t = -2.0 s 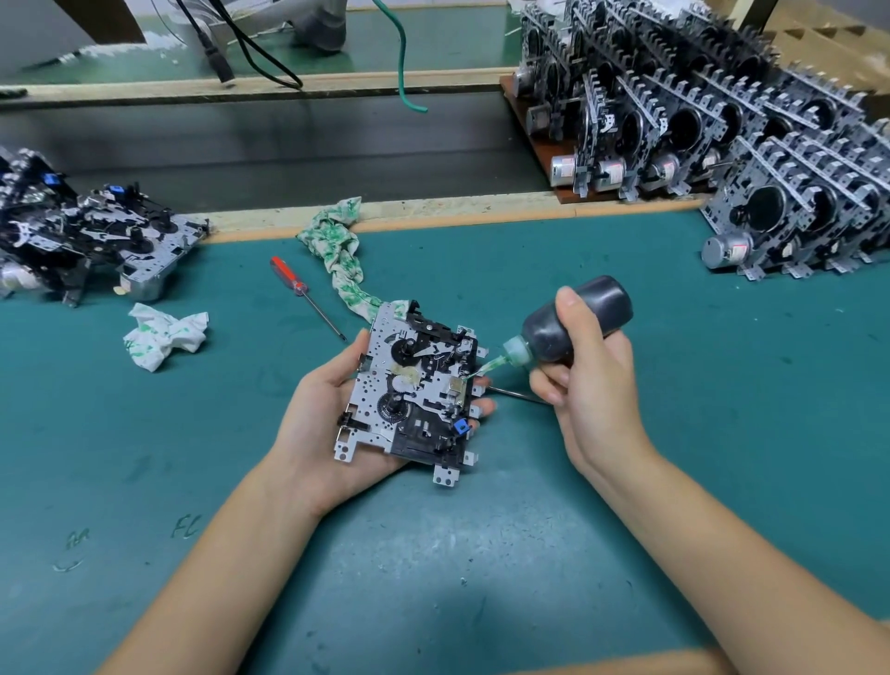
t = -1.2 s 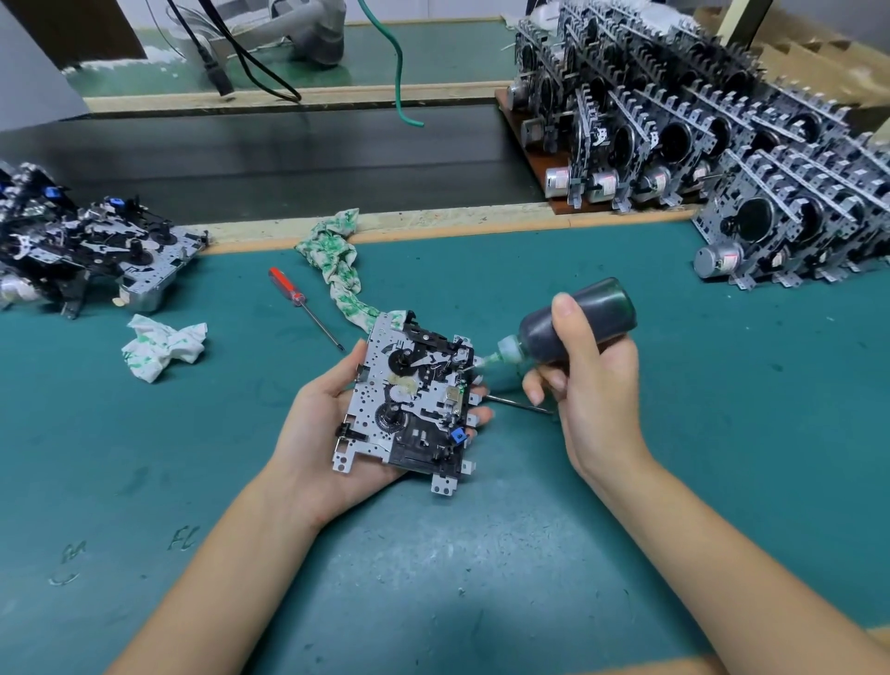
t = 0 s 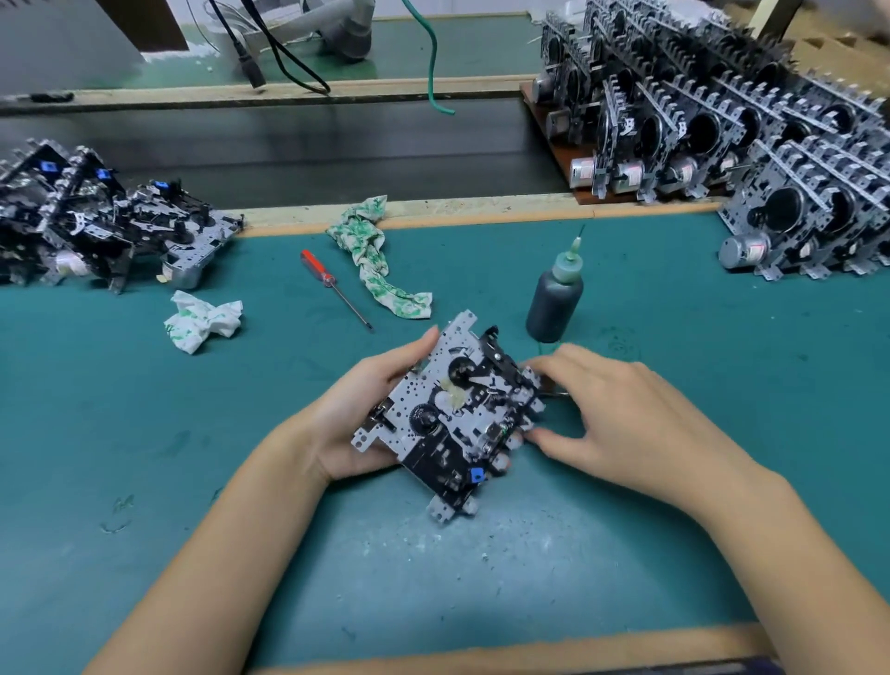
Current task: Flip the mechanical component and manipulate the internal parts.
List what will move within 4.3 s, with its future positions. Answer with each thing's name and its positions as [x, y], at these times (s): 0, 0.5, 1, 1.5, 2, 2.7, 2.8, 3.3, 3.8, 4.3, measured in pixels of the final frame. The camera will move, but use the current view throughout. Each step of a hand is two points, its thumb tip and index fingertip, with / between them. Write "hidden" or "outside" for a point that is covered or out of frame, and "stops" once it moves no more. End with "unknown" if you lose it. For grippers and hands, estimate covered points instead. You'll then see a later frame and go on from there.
metal cassette mechanism: [452, 418] [470, 410] [481, 393] [480, 390] [485, 388] [490, 390] [491, 385] [488, 385] [485, 385] [491, 391]
left hand: [444, 342]/[490, 376] [483, 270]/[514, 339] [484, 460]/[391, 459] [484, 453]/[389, 463] [483, 455]/[386, 456] [480, 479]/[390, 462] [476, 472]/[389, 457] [456, 436]/[385, 454] [479, 439]/[395, 456] [481, 484]/[389, 467]
right hand: [523, 426]/[517, 368] [511, 464]/[578, 440] [518, 450]/[584, 434] [519, 436]/[582, 431] [518, 438]/[585, 437] [511, 446]/[590, 435] [510, 438]/[590, 437] [520, 448]/[583, 431] [516, 450]/[582, 433] [516, 442]/[587, 429]

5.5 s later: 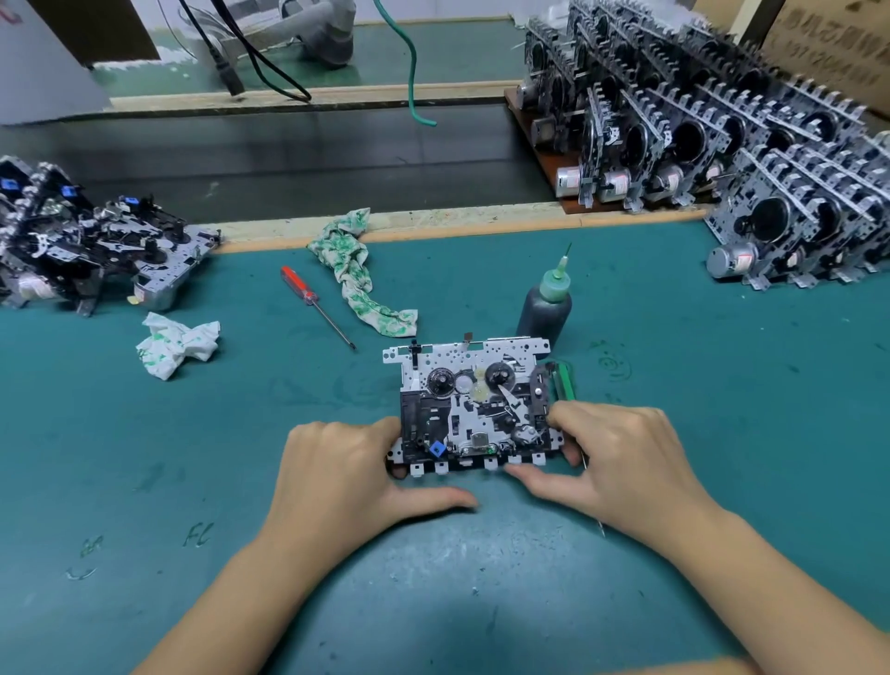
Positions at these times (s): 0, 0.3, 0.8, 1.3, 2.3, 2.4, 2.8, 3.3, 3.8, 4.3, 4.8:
left hand: [477, 495]/[395, 480] [475, 489]/[387, 485] [471, 468]/[382, 481] [392, 352]/[347, 443] [383, 355]/[414, 348] [388, 356]/[415, 343] [485, 367]/[489, 363] stops
right hand: [507, 460]/[572, 454] [504, 467]/[570, 450] [508, 461]/[567, 450] [514, 362]/[556, 446] [526, 374]/[568, 419] [498, 403]/[524, 372] [476, 417]/[483, 373] [477, 418]/[484, 375] [473, 420]/[482, 376] [536, 379]/[526, 395] [548, 382]/[528, 400]

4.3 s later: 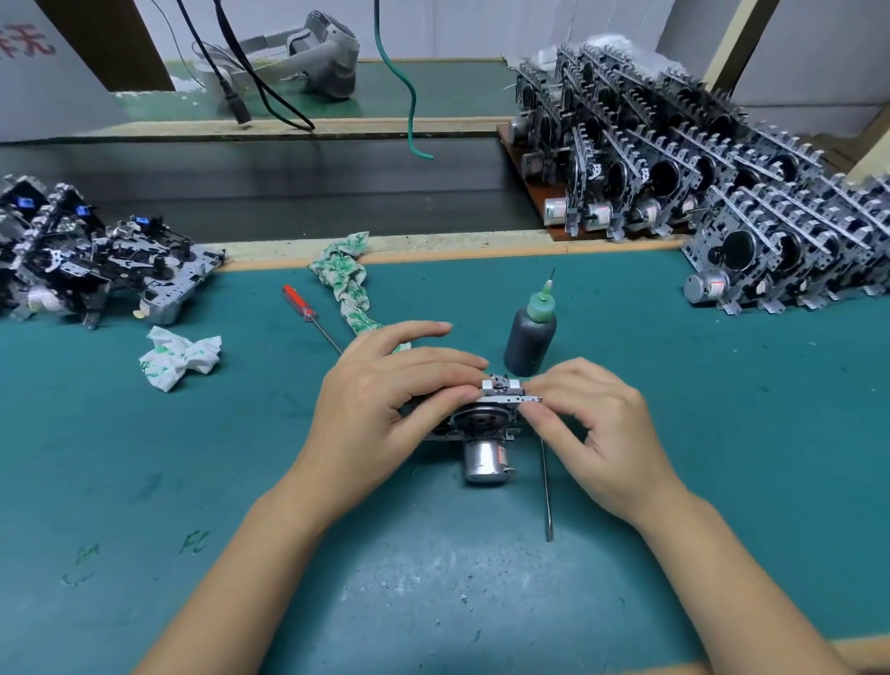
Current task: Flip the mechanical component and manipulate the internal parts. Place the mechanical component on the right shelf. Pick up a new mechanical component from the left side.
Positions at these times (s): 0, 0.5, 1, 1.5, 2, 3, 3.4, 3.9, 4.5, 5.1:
metal cassette mechanism: [470, 418] [470, 417] [465, 415] [582, 434] [665, 297] [665, 280] [686, 256] stops
metal cassette mechanism: [163, 266] [163, 266] [163, 266] [163, 266] [163, 266] [163, 266] [163, 266] [132, 264] [156, 255] [397, 347]
left hand: [471, 375]/[484, 378] [470, 378]/[481, 381] [457, 389]/[452, 381] [606, 379]/[589, 372] [687, 231]/[709, 200] [657, 167]/[682, 145] [237, 331]/[241, 330] [78, 247]/[65, 306] [144, 256]/[140, 274] [337, 370]/[314, 409]
right hand: [522, 393]/[514, 409] [534, 396]/[515, 414] [461, 379]/[495, 370] [617, 401]/[678, 417] [706, 236]/[746, 265] [685, 122]/[696, 141] [242, 295]/[261, 295] [158, 277]/[163, 261] [176, 279]/[183, 265] [452, 342]/[433, 342]

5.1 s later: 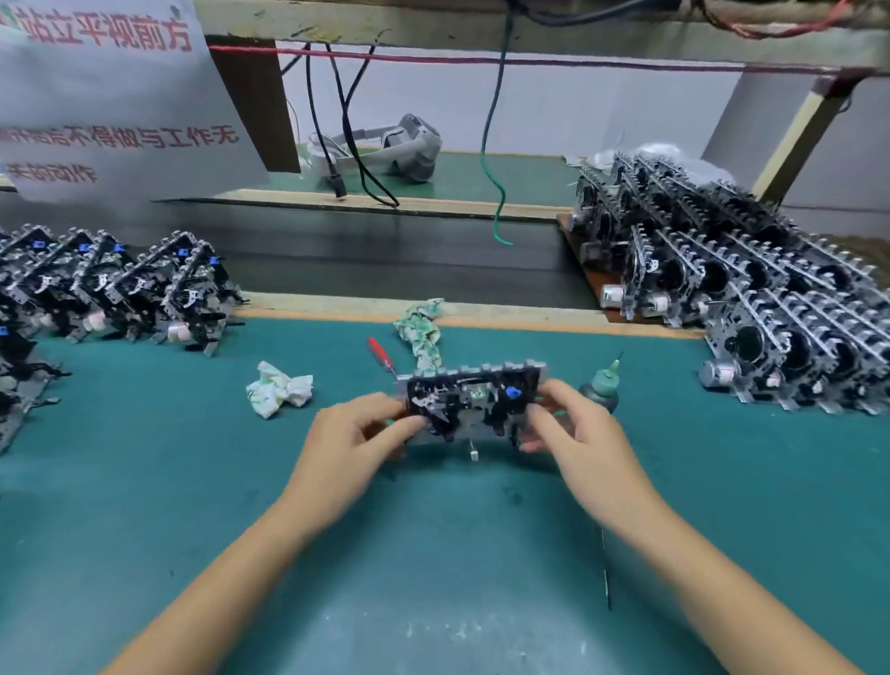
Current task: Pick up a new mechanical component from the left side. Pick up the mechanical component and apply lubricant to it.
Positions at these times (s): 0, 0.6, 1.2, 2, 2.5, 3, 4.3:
metal cassette mechanism: [471, 404] [518, 482] [524, 488] [524, 488] [524, 490] [520, 492] [514, 484]
dark lubricant bottle with green nozzle: [599, 392] [599, 392] [599, 392] [594, 405] [599, 411] [585, 475] [553, 495]
left hand: [422, 419]/[406, 450] [467, 479]/[455, 422] [500, 555]/[494, 421] [502, 564]/[497, 417] [503, 563]/[494, 423] [501, 565]/[486, 421] [502, 561]/[485, 423]
right hand: [524, 406]/[510, 404] [600, 471]/[563, 461] [586, 468]/[562, 458] [582, 421]/[615, 386] [594, 410]/[617, 369] [601, 451]/[581, 445] [524, 475]/[550, 473]

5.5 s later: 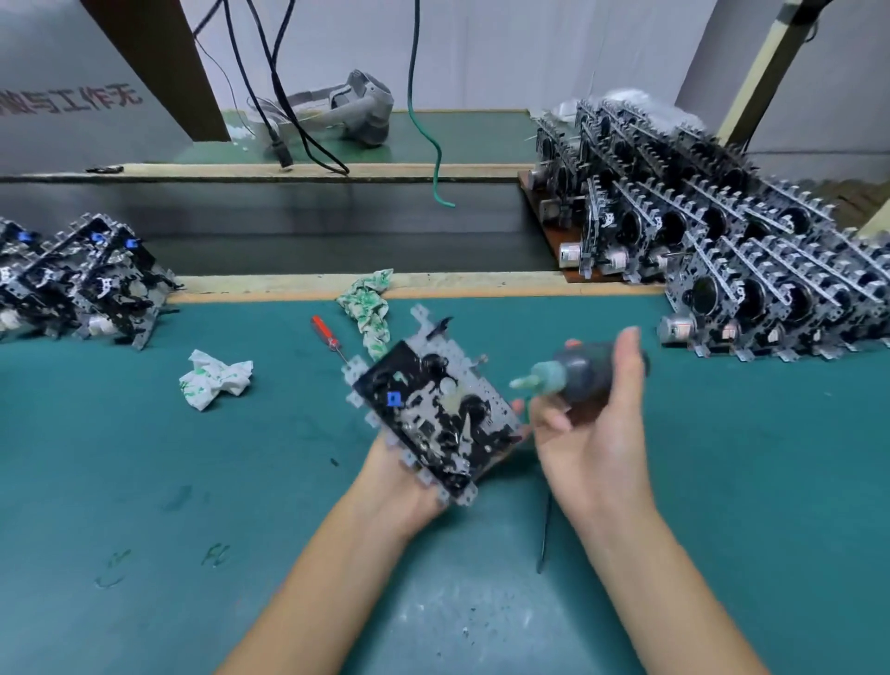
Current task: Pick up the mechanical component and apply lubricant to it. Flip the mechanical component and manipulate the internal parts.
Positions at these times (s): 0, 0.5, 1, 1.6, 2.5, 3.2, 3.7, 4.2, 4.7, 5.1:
metal cassette mechanism: [435, 408] [431, 428] [432, 429] [467, 443] [468, 452] [436, 450] [413, 421] [429, 434] stops
dark lubricant bottle with green nozzle: [584, 373] [546, 396] [546, 397] [594, 350] [515, 350] stops
green-handled screwdriver: [545, 529] [545, 529] [545, 529] [545, 529] [545, 529] [545, 529] [545, 529] [547, 505] [549, 484] [570, 497]
left hand: [476, 384]/[505, 386] [479, 425]/[501, 405] [475, 414]/[500, 398] [432, 393]/[440, 377] [452, 433]/[447, 405] [376, 340]/[440, 386] [342, 343]/[471, 373] [387, 364]/[480, 398] [394, 367]/[474, 401] [396, 363]/[477, 402]
right hand: [626, 332]/[577, 351] [547, 359]/[517, 372] [541, 363]/[520, 381] [599, 335]/[573, 335] [479, 395]/[509, 349] [456, 546]/[412, 419] [528, 448]/[496, 435] [504, 456]/[515, 465] [469, 428]/[487, 471] [478, 428]/[506, 482]

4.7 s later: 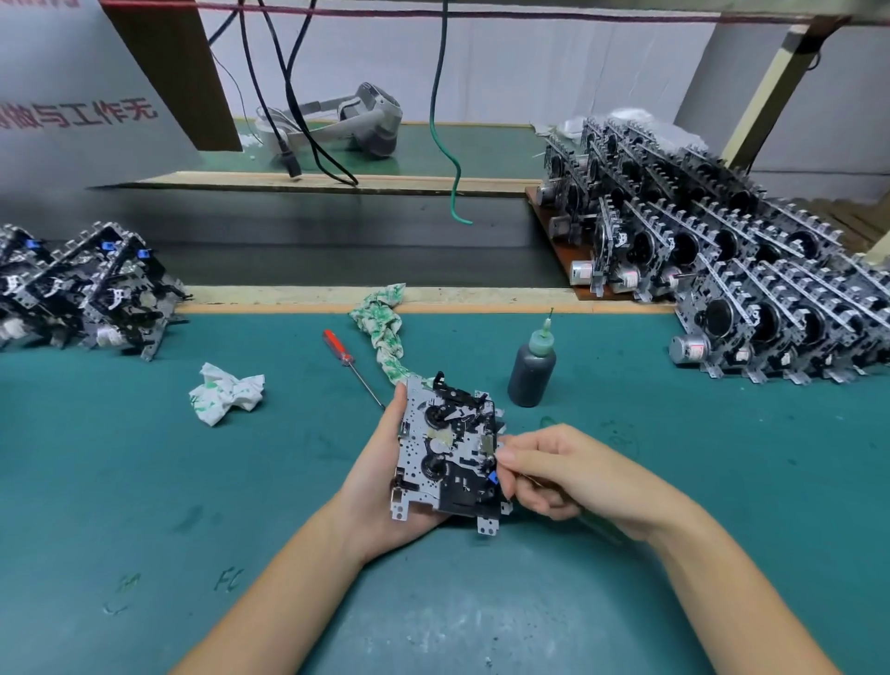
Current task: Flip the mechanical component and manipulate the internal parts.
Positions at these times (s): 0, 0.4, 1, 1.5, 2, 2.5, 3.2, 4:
metal cassette mechanism: [448, 454] [449, 454] [450, 456] [453, 457] [457, 455] [457, 447] [472, 526] [502, 457]
green-handled screwdriver: [577, 512] [599, 525] [582, 525] [595, 522] [597, 533] [607, 502] [552, 455] hidden
left hand: [411, 385]/[492, 421] [413, 381]/[494, 422] [418, 384]/[493, 424] [422, 386]/[493, 428] [409, 377]/[498, 426] [394, 368]/[492, 416] [455, 403]/[485, 502] [503, 533]/[429, 512]
right hand: [489, 450]/[510, 495] [498, 450]/[528, 506] [487, 456]/[544, 524] [485, 457]/[561, 504] [488, 457]/[558, 515] [529, 420]/[549, 480] [535, 565]/[567, 510] [538, 500]/[584, 492]

